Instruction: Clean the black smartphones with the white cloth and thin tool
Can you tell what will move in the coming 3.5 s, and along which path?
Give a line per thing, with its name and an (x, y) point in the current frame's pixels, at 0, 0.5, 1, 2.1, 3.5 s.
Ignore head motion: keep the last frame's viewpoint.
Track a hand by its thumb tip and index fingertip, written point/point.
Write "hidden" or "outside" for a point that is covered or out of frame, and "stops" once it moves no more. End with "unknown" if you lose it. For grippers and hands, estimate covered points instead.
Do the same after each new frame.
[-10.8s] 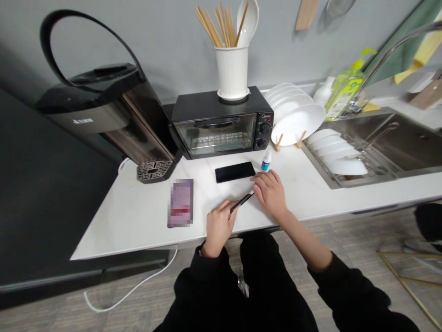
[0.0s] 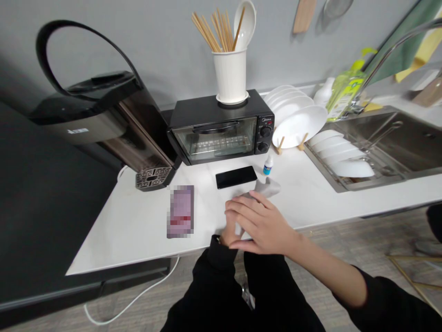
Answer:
white cleaning cloth: (264, 191) (273, 193) (238, 221) (242, 214) (246, 215)
right hand: (236, 233)/(234, 201) (270, 189)/(261, 189) (238, 222)/(233, 200) (235, 238)/(235, 201) (238, 230)/(237, 199)

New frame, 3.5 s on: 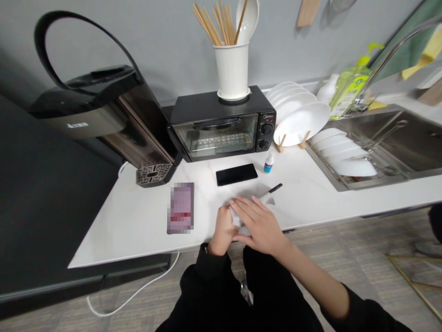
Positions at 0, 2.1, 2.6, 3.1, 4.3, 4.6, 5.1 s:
black smartphone with dark gray back and white sticker: (264, 196) (255, 200) (261, 195) (257, 197) (258, 197) (262, 198) (258, 197)
white cleaning cloth: (246, 212) (265, 200) (256, 199) (245, 206) (249, 205) (257, 202) (250, 205)
left hand: (242, 211)/(246, 214) (246, 206)/(252, 205) stops
right hand: (237, 228)/(237, 196) (247, 207)/(251, 181) (233, 231)/(233, 196) (238, 216)/(239, 187) (235, 216)/(237, 185) (223, 237)/(223, 199) (234, 214)/(238, 184)

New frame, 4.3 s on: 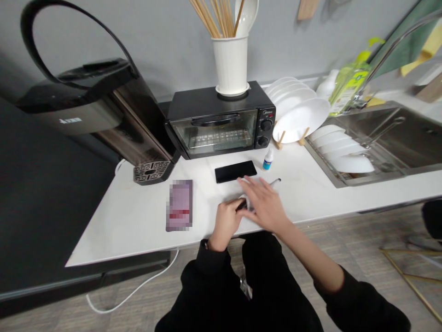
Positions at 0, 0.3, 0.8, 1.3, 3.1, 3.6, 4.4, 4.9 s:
black smartphone with dark gray back and white sticker: (258, 195) (262, 195) (257, 194) (256, 195) hidden (267, 181) (260, 201) (252, 204)
white cleaning cloth: (249, 202) (256, 199) (249, 202) (254, 199) (243, 201) (249, 193) (262, 196) (268, 198)
right hand: (235, 213)/(237, 182) (223, 234)/(222, 196) (234, 211)/(237, 181) (238, 203)/(242, 176) (238, 217)/(234, 202) (246, 206)/(238, 197) (265, 192)/(257, 192) (273, 215)/(267, 196)

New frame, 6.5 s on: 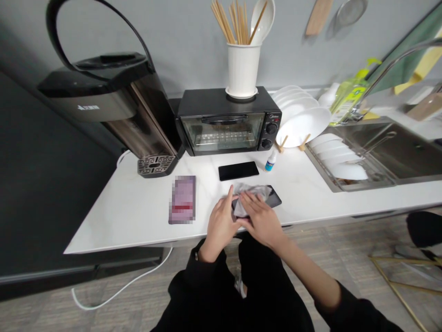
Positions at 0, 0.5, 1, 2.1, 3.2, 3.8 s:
white cleaning cloth: (251, 198) (253, 198) (253, 199) (244, 201) (250, 206) (265, 213)
right hand: (241, 221)/(242, 196) (241, 223)/(245, 195) (239, 226)/(245, 195) (237, 233)/(241, 200) (241, 240)/(244, 206) (258, 223)/(263, 195)

